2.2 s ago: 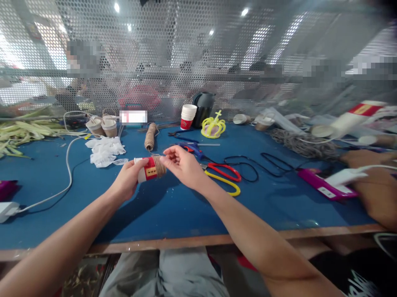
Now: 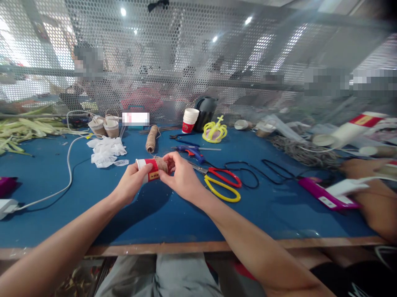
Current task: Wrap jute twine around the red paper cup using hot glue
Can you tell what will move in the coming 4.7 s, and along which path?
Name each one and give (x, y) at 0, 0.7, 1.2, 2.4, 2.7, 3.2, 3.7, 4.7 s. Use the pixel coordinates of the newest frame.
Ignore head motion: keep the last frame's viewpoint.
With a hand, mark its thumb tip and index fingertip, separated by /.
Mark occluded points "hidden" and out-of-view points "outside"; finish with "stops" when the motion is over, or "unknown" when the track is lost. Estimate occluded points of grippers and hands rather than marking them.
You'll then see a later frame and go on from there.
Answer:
red paper cup partly wrapped in twine: (153, 169) (152, 169) (152, 170) (154, 169) (160, 173) (157, 182) (163, 189) (166, 188)
jute twine strand: hidden hidden hidden (154, 156) (158, 157) (158, 159) (148, 163) (156, 160)
left hand: (155, 163)/(159, 164) (155, 163)/(160, 163) (152, 162)/(158, 164) (157, 163)/(161, 166) (162, 175)/(165, 182) (158, 166)/(160, 177) (166, 179)/(160, 192) (168, 183)/(162, 195)
right hand: (160, 171)/(162, 162) (161, 171)/(163, 163) (160, 171)/(161, 160) (185, 143)/(185, 145) (177, 154)/(174, 161) (166, 166)/(157, 165) (154, 170)/(149, 168) (155, 161)/(149, 163)

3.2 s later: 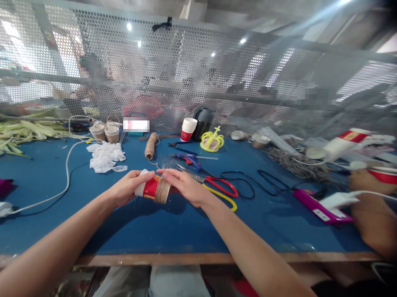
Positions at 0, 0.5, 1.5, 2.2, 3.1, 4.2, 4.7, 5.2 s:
red paper cup partly wrapped in twine: (154, 188) (160, 196) (163, 195) (160, 199) (153, 183) stops
blue hot glue gun: (190, 160) (190, 160) (190, 160) (190, 160) (195, 151) (185, 178) stops
jute twine strand: (156, 165) (147, 169) (154, 167) (147, 170) (142, 165) stops
left hand: (156, 173)/(157, 184) (163, 186)/(156, 199) (165, 189)/(159, 202) (163, 180)/(157, 196) (154, 171)/(147, 188) (153, 170)/(152, 184) stops
right hand: (163, 173)/(155, 172) (152, 176)/(147, 174) (153, 167)/(147, 169) (146, 170)/(146, 174) (189, 159)/(190, 161) (181, 189)/(193, 198) (181, 190)/(192, 199) (181, 190)/(194, 201)

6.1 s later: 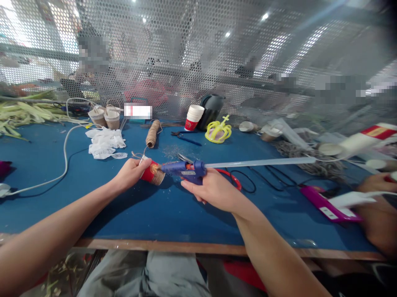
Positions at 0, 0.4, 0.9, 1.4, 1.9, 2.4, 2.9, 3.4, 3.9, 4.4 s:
left hand: (153, 159)/(154, 174) (153, 160)/(151, 175) (153, 159)/(152, 175) (153, 159)/(151, 176) (154, 160)/(151, 175) (154, 159)/(153, 174) (153, 159)/(153, 175) (153, 159)/(151, 174) (153, 161)/(144, 176) (153, 161)/(142, 176)
right hand: (182, 182)/(196, 194) (182, 182)/(193, 194) (182, 183)/(193, 196) (182, 183)/(194, 196) (182, 184)/(194, 196) (181, 188)/(193, 199) (182, 185)/(196, 197) (182, 182)/(194, 193) (182, 177)/(194, 188) (183, 177)/(190, 186)

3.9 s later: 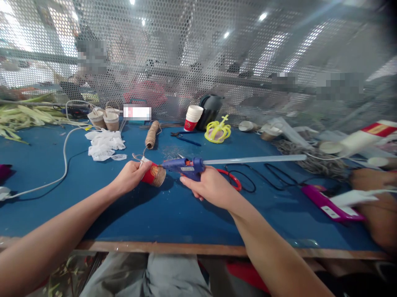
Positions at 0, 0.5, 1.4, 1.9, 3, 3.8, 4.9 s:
blue hot glue gun: (187, 167) (187, 166) (189, 166) (189, 167) (190, 167) (201, 145) (197, 148)
jute twine strand: (143, 155) (143, 155) (144, 155) (144, 155) (143, 155) (141, 153) (168, 157)
left hand: (152, 163)/(143, 177) (152, 162)/(142, 177) (153, 163)/(140, 177) (153, 164)/(139, 177) (153, 165)/(138, 177) (152, 164)/(139, 175) (157, 161)/(154, 179)
right hand: (181, 178)/(193, 188) (182, 178)/(190, 187) (183, 179)/(191, 187) (184, 180)/(194, 190) (184, 178)/(194, 188) (195, 145)/(196, 145) (167, 146)/(170, 150)

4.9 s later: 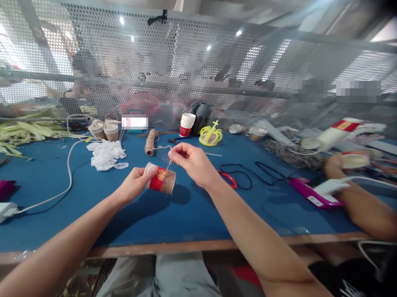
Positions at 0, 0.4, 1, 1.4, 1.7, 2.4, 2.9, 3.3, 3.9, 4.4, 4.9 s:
red paper cup partly wrapped in twine: (160, 179) (161, 181) (164, 183) (164, 184) (164, 183) (164, 184) (151, 170) (152, 170) (153, 171) (152, 170) (156, 168)
jute twine strand: (169, 162) (171, 164) (171, 161) (169, 162) (168, 162) (165, 161) (147, 156) (147, 157) (147, 157) hidden hidden
left hand: (159, 167)/(157, 183) (160, 168)/(156, 186) (162, 173)/(152, 191) (161, 175)/(151, 192) (161, 176)/(149, 192) (161, 178)/(149, 194) (150, 157)/(153, 166) (153, 158)/(154, 168) (154, 159)/(156, 170) (152, 158)/(154, 166) (156, 165)/(160, 171)
right hand: (168, 152)/(171, 155) (171, 152)/(174, 158) (169, 157)/(173, 162) (166, 161)/(170, 166) (166, 162)/(169, 167) (164, 166)/(167, 170) (161, 164)/(162, 158) (157, 174)/(160, 159) (160, 175)/(159, 160) (158, 172)/(159, 158) (165, 160)/(163, 158)

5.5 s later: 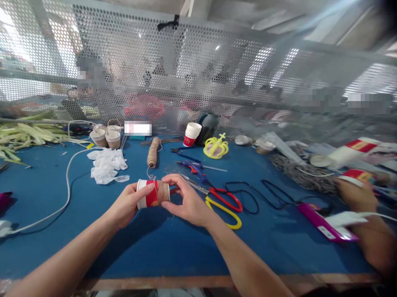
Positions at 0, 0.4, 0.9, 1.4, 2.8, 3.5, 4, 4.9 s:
blue hot glue gun: (197, 168) (197, 168) (197, 168) (197, 168) (194, 167) (195, 157) (188, 183) (181, 196)
left hand: (155, 184)/(158, 187) (155, 183)/(155, 190) (157, 186)/(155, 194) (155, 189)/(154, 201) (155, 190)/(154, 196) (153, 189)/(154, 195) (151, 186)/(151, 192) (153, 186)/(156, 192)
right hand: (164, 203)/(162, 182) (162, 206)/(160, 187) (161, 203)/(158, 188) (186, 171)/(185, 168) (196, 171)/(198, 173) (193, 169)/(190, 168) (182, 194)/(185, 197) (180, 204)/(181, 206)

